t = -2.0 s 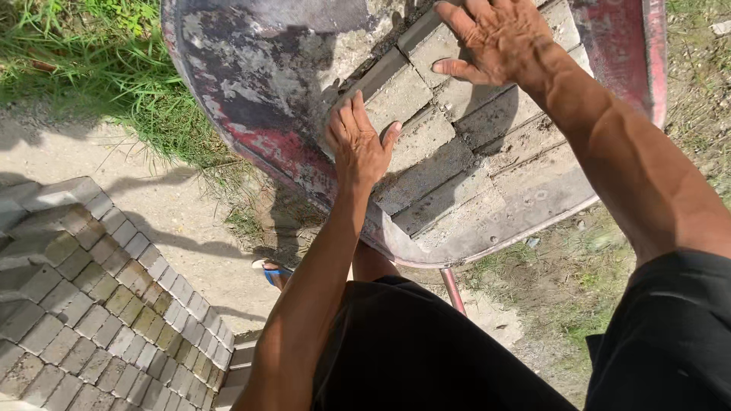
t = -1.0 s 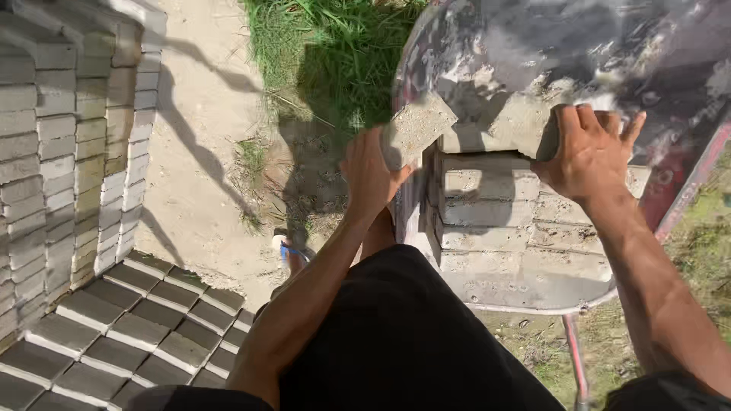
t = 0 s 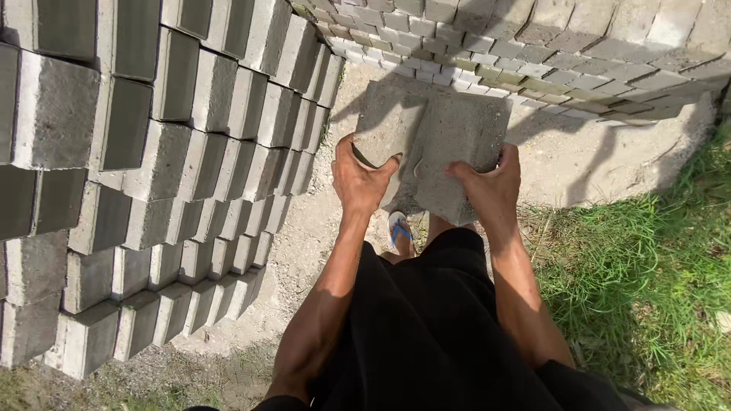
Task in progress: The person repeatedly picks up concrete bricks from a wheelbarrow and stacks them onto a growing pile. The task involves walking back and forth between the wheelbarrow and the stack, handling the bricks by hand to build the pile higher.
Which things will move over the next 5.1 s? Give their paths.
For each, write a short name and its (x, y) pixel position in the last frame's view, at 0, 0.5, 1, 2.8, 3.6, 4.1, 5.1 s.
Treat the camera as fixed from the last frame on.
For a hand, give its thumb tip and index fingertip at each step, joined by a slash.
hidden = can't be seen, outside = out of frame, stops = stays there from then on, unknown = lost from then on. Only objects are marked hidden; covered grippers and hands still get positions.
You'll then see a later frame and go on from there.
gray concrete brick: (388, 126) outside outside outside stops
gray concrete brick: (459, 154) outside outside outside outside stops
left hand: (394, 163)/(359, 141) outside outside unknown
right hand: (438, 166)/(478, 153) outside outside outside outside (518, 338)/(526, 339) outside

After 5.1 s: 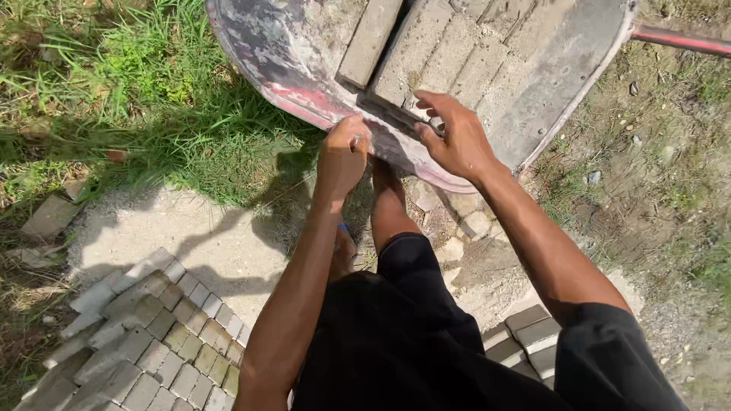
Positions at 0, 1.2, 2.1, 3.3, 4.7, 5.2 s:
gray concrete brick: (409, 51) (360, 35) outside outside outside outside
left hand: (366, 141)/(365, 130) (382, 82)/(346, 60) outside outside outside outside
right hand: (421, 132)/(417, 98) outside outside outside outside unknown

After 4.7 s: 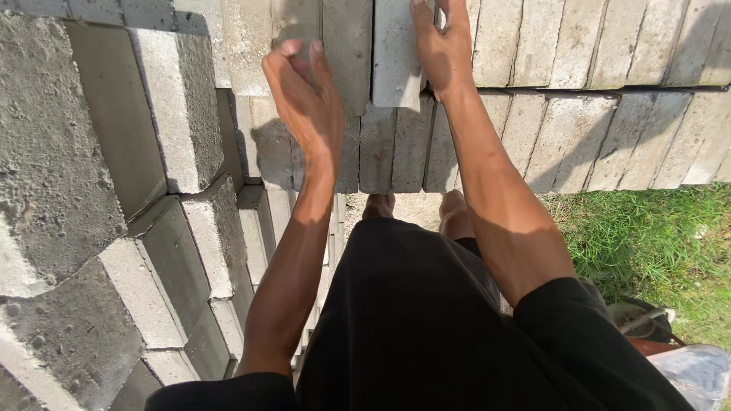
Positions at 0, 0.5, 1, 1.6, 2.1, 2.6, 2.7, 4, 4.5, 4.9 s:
gray concrete brick: (346, 57) (343, 57) (343, 70) (376, 44) stops
left hand: (312, 49)/(301, 47) (336, 93)/(370, 122) (325, 83)/(363, 91) (571, 244)/(563, 236) (638, 393)/(644, 385) (627, 401)/(633, 409) (632, 398)/(624, 394) outside outside outside

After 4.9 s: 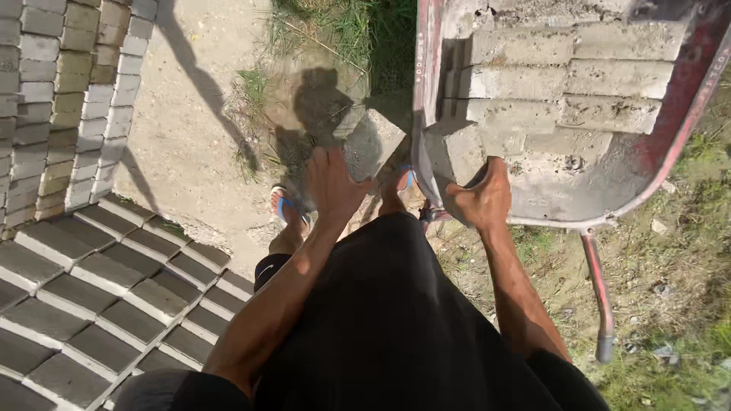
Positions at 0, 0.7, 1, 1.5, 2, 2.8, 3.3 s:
gray concrete brick: (368, 143) outside outside outside outside stops
gray concrete brick: (457, 160) outside outside outside outside outside outside
left hand: (371, 177)/(341, 150) outside outside outside outside outside outside
right hand: (451, 184)/(481, 172) outside outside outside outside outside outside

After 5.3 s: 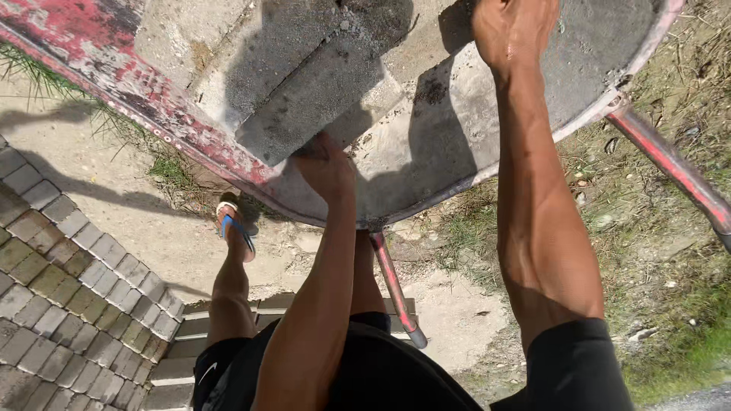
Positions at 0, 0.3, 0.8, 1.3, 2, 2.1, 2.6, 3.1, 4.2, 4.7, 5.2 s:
gray concrete brick: (363, 114) (363, 113) (359, 106) (367, 106) (347, 209) (258, 261) outside outside outside outside outside
gray concrete brick: (440, 34) (447, 40) (424, 42) (468, 81) (415, 244) (277, 382) outside outside outside outside outside
left hand: (323, 133)/(307, 138) (339, 144)/(291, 153) (363, 147)/(330, 126) (366, 143)/(332, 119) (362, 246)/(305, 210) (293, 291)/(227, 271) outside outside outside unknown
right hand: outside (507, 36)/outside (455, 71)/(449, 10) (506, 106)/(475, 35) (468, 262)/(509, 210) (374, 316)/(405, 273) outside outside outside outside outside

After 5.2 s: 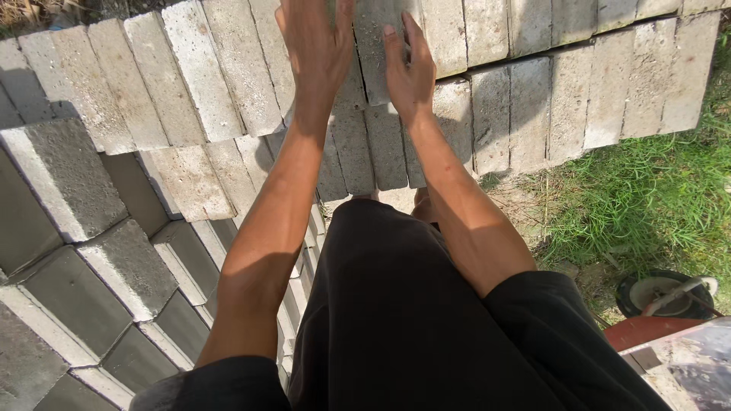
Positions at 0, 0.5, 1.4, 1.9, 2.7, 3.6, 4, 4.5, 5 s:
gray concrete brick: (393, 70) (433, 98) hidden hidden hidden hidden hidden hidden hidden
gray concrete brick: (386, 48) (487, 87) hidden hidden hidden hidden hidden hidden hidden
gray concrete brick: hidden hidden hidden hidden (638, 396) (638, 403) (637, 403) (659, 407) (554, 332)
gray concrete brick: hidden hidden hidden hidden (630, 399) (637, 406) (640, 409) outside (603, 333)
right hand: (392, 32)/(411, 13) (572, 228)/(600, 214) outside outside outside/(631, 399) unknown

